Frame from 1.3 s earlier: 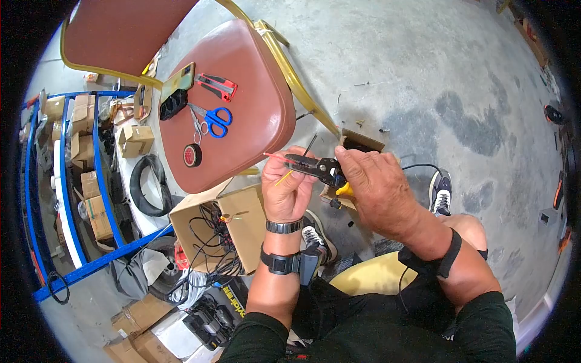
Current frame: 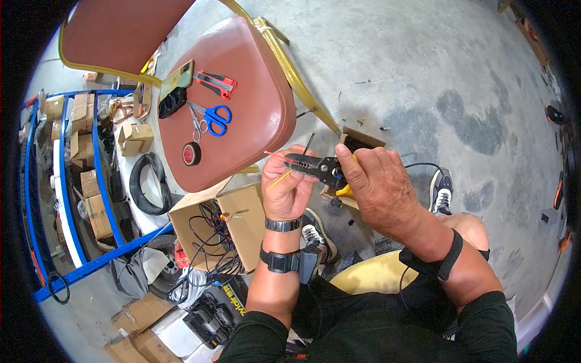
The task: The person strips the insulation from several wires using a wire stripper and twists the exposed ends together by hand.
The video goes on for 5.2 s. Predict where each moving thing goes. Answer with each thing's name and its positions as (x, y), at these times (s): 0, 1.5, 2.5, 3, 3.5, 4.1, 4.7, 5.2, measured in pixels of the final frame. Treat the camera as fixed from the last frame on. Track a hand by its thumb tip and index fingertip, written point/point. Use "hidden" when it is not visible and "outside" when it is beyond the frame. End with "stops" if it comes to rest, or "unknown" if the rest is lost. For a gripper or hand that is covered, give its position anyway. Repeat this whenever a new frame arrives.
black wire stripper with yellow handles: (330, 172) (333, 174) (338, 165) (337, 163) (338, 164) (336, 163) (338, 159) (337, 166)
black cable with red, yellow and white wires: (292, 168) (301, 155) (302, 163) (302, 164) (303, 161) (303, 162) (306, 164) (303, 167)
left hand: (299, 172)/(300, 165) (301, 159)/(300, 157) (298, 165)/(306, 167) (282, 155)/(305, 153) (281, 154)/(300, 145) (295, 161)/(297, 153) (300, 163)/(296, 156) (295, 166)/(289, 154)
right hand: (354, 181)/(343, 146) (342, 190)/(338, 164) (354, 176)/(348, 150) (359, 170)/(348, 147) (357, 172)/(344, 147) (348, 185)/(350, 154) (361, 164)/(347, 139) (360, 167)/(351, 153)

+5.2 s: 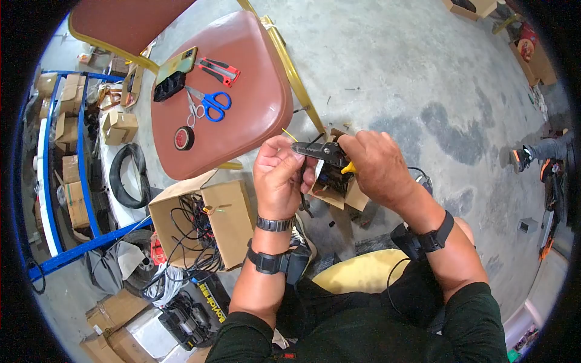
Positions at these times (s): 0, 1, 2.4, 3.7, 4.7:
black wire stripper with yellow handles: (333, 155) (339, 154) (344, 158) stops
black cable with red, yellow and white wires: (302, 152) (308, 156) (315, 145) (331, 148) (329, 156)
left hand: (296, 151)/(290, 140) (302, 152)/(296, 146) (312, 148)/(317, 144) (330, 152)/(329, 149) (327, 157)/(323, 153)
right hand: (355, 158)/(347, 143) (358, 153)/(350, 139) (346, 173)/(338, 148) (347, 182)/(339, 168) (355, 168)/(356, 133)

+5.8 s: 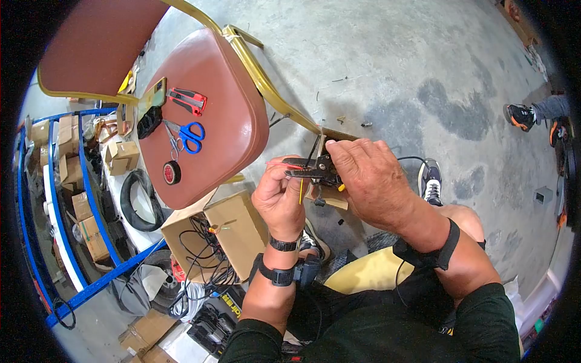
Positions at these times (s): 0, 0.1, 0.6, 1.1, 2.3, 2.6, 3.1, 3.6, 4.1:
black wire stripper with yellow handles: (327, 171) (327, 171) (328, 173) (337, 191) (329, 207) stops
black cable with red, yellow and white wires: (303, 170) (303, 170) (302, 170) (304, 186) (282, 218) (289, 213) (288, 217) (290, 220) (294, 221)
left hand: (302, 176)/(294, 167) (302, 175)/(294, 168) (303, 174)/(296, 168) (322, 187)/(309, 191) (309, 210)/(282, 233) (306, 210)/(284, 230) (299, 212)/(281, 228) (302, 217)/(283, 230) (310, 218)/(291, 234)
right hand: (344, 173)/(336, 145) (344, 173)/(337, 146) (345, 181)/(342, 161) (333, 203)/(344, 187) (323, 228)/(328, 212) (326, 223)/(330, 212) (326, 225)/(330, 214) (326, 229)/(326, 219) (324, 229)/(321, 225)

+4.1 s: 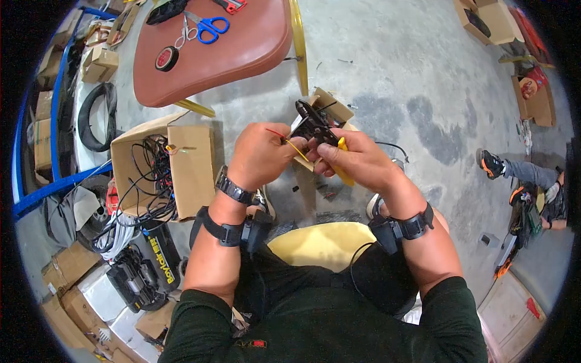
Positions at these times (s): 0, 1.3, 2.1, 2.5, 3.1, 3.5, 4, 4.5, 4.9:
black wire stripper with yellow handles: (327, 135) (326, 138) (341, 170) (352, 141) (370, 80) (374, 72) (370, 87) (382, 74) (394, 63)
black cable with red, yellow and white wires: (284, 139) (272, 136) (404, 238) (406, 232) (290, 110) (272, 82) (310, 96) (341, 98) (348, 79)
left hand: (302, 142)/(275, 152) (305, 126)/(299, 147) (418, 237)/(420, 226) (423, 232)/(418, 220) (305, 80)/(337, 108) (282, 56)/(312, 78) (341, 96)/(338, 86) (353, 106)/(353, 97) (345, 86)/(350, 82)
right hand: (319, 151)/(312, 151) (341, 152)/(341, 144) (312, 185)/(315, 183) (318, 175)/(320, 173) (363, 79)/(353, 81) (371, 67)/(355, 70) (345, 109)/(350, 86) (360, 85)/(362, 75) (376, 66)/(371, 61)

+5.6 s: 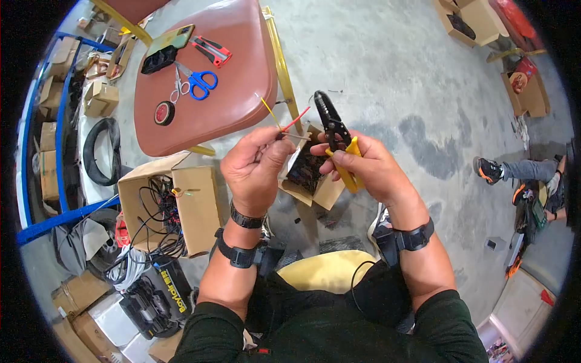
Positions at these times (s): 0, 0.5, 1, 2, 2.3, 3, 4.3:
black wire stripper with yellow handles: (338, 138) (332, 155) (332, 156) (325, 162) (323, 165) (311, 165) (312, 158)
black cable with red, yellow and white wires: (281, 132) (289, 146) (294, 144) (297, 141) (296, 142) (285, 160) (286, 152)
left hand: (281, 142)/(281, 129) (286, 152)/(287, 148) (293, 149)/(293, 147) (294, 145)/(293, 141) (294, 146)/(289, 139) (284, 171)/(285, 153) (282, 162)/(286, 142)
right hand: (333, 153)/(322, 139) (330, 168)/(316, 152) (330, 168)/(319, 161) (324, 177)/(312, 169) (321, 183)/(309, 170) (326, 173)/(314, 139) (327, 167)/(314, 132)

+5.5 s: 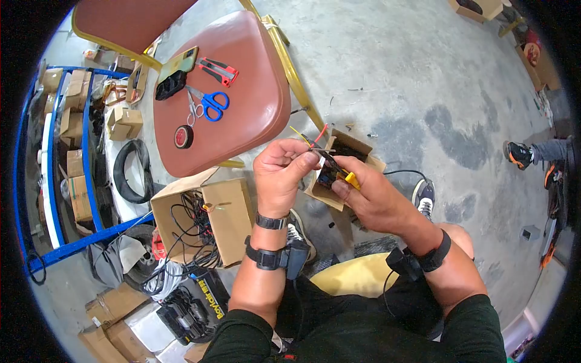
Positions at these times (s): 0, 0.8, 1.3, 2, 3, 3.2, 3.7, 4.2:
black wire stripper with yellow handles: (338, 171) (340, 175) (341, 172) (334, 161) (333, 159) (335, 162) (340, 171) (349, 171)
left hand: (310, 155)/(305, 151) (318, 160)/(312, 160) (317, 155)/(315, 156) (310, 154)/(317, 155) (309, 155)/(312, 155) (313, 156)/(313, 154) (315, 158)/(308, 155) (320, 164)/(314, 160)
right hand: (336, 185)/(332, 162) (340, 199)/(332, 166) (338, 191)/(334, 163) (337, 180)/(337, 146) (343, 175)/(338, 148) (341, 179)/(336, 154) (336, 189)/(336, 171) (345, 190)/(344, 172)

